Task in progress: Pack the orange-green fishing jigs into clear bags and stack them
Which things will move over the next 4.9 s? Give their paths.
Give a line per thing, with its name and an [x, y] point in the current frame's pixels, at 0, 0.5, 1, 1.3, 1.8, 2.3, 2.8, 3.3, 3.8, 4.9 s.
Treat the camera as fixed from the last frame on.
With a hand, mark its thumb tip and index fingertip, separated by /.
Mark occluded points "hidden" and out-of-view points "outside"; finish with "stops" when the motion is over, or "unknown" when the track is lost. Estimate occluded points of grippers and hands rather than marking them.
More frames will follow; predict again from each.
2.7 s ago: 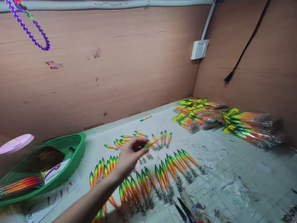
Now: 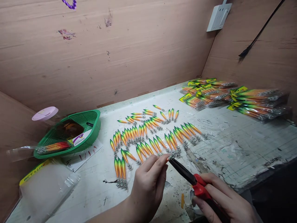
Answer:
red-handled pliers: hidden [199, 184] [198, 181] [195, 177] [192, 172] [194, 173] [191, 169] [190, 169] [196, 168] [218, 122]
orange-green fishing jig: [166, 160] [166, 160] [165, 160] [162, 160] [159, 154] [160, 155] [158, 153] [157, 152] [152, 148] hidden
left hand: [162, 166]/[171, 157] [163, 167]/[170, 157] [163, 166]/[172, 160] [167, 161]/[171, 167] [161, 159]/[166, 154] [160, 161]/[168, 153] [161, 156]/[165, 166] [157, 158]/[163, 151] [152, 153]/[156, 147] [199, 171]/[204, 158]

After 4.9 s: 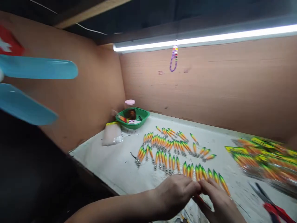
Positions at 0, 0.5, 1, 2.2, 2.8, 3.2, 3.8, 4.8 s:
clear bag with yellow header: [112, 134] [114, 134] [122, 134] [160, 162] [161, 162] [162, 163] [164, 165] [156, 171]
orange-green fishing jig: hidden hidden hidden [162, 153] [163, 155] [161, 157] [162, 157] [155, 159]
left hand: [194, 194]/[204, 191] [106, 129]/[103, 129] [133, 136]/[132, 132] [160, 152]/[163, 151] [162, 154]/[165, 153] [164, 157]/[168, 159] [164, 156]/[169, 160] [158, 155]/[163, 153]

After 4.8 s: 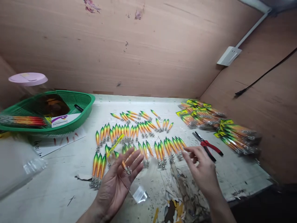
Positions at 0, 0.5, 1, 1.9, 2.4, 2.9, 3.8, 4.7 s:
orange-green fishing jig: [183, 144] [186, 145] [169, 150] [129, 161] [130, 163] [129, 164] [129, 163] [132, 162]
orange-green fishing jig: [180, 144] [180, 144] [180, 144] [180, 144] [181, 145] [167, 150] [133, 161] [134, 161]
right hand: [182, 154]/[181, 151] [192, 152]/[193, 153] unknown

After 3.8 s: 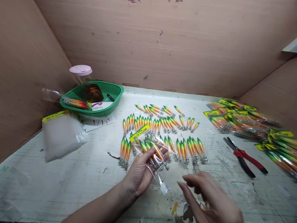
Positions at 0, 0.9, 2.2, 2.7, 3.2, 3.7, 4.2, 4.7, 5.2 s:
orange-green fishing jig: [158, 152] [162, 152] [159, 154] [163, 151] [161, 151] [164, 152] [159, 153] stops
left hand: [155, 147]/[156, 141] [155, 148]/[160, 144] [156, 149]/[157, 142] [157, 149]/[164, 147] [158, 148]/[164, 148] [158, 149]/[166, 146] [156, 148]/[161, 143] [158, 150]/[165, 147] [161, 154]/[166, 147]

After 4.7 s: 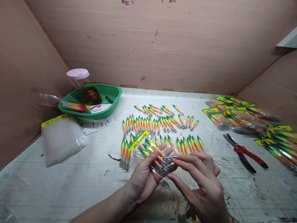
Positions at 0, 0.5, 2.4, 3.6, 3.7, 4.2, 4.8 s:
clear bag with yellow header: [154, 157] [156, 158] [158, 163] [160, 167] [160, 166] [159, 164] [157, 161]
orange-green fishing jig: [159, 151] [159, 153] [160, 157] [159, 158] [159, 157] [157, 154] [158, 157]
orange-green fishing jig: [201, 144] [201, 144] [172, 164] [162, 157] [162, 155] stops
orange-green fishing jig: [197, 145] [197, 145] [197, 145] [197, 145] [197, 145] [199, 144] [166, 161]
left hand: [157, 150]/[165, 147] [161, 154]/[166, 147] [158, 151]/[164, 147] [157, 151]/[160, 147] stops
right hand: [173, 171]/[174, 164] [177, 172]/[176, 171] [188, 192]/[182, 182] [203, 160]/[200, 155] [200, 159]/[198, 154] [206, 159]/[204, 156] [188, 193]/[180, 184]

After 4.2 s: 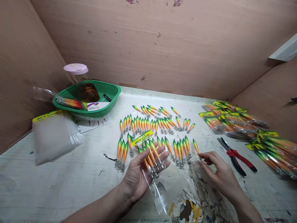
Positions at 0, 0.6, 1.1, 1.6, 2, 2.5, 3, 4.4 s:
clear bag with yellow header: [155, 165] [154, 162] [154, 160] [161, 163] [218, 174] [215, 164] [216, 163] [214, 168]
orange-green fishing jig: [145, 161] [145, 161] [146, 163] [154, 168] [208, 168] [208, 158] [210, 156] [207, 164]
orange-green fishing jig: [150, 158] [150, 159] [151, 161] [158, 167] [213, 169] [212, 160] [213, 159] [210, 165]
orange-green fishing jig: [154, 155] [154, 158] [155, 159] [162, 166] [217, 169] [216, 163] [217, 162] [214, 167]
orange-green fishing jig: [156, 154] [158, 155] [160, 158] [167, 164] [226, 171] [225, 166] [227, 165] [224, 168]
orange-green fishing jig: [196, 147] [166, 161] [165, 159] [172, 163] [241, 173] [238, 169] [241, 168] [234, 170]
left hand: [151, 149]/[155, 145] [152, 151]/[156, 146] [154, 153]/[163, 152] [165, 160]/[172, 162] [217, 173]/[221, 175] [210, 192]/[222, 172] [215, 182]/[224, 172] [209, 183]/[198, 170]
right hand: [201, 162]/[199, 158] [184, 194]/[176, 186] [182, 188]/[177, 189] [184, 188]/[178, 187] [235, 198]/[230, 196] [223, 186]/[221, 182] [221, 183]/[218, 178] [209, 192]/[207, 195]

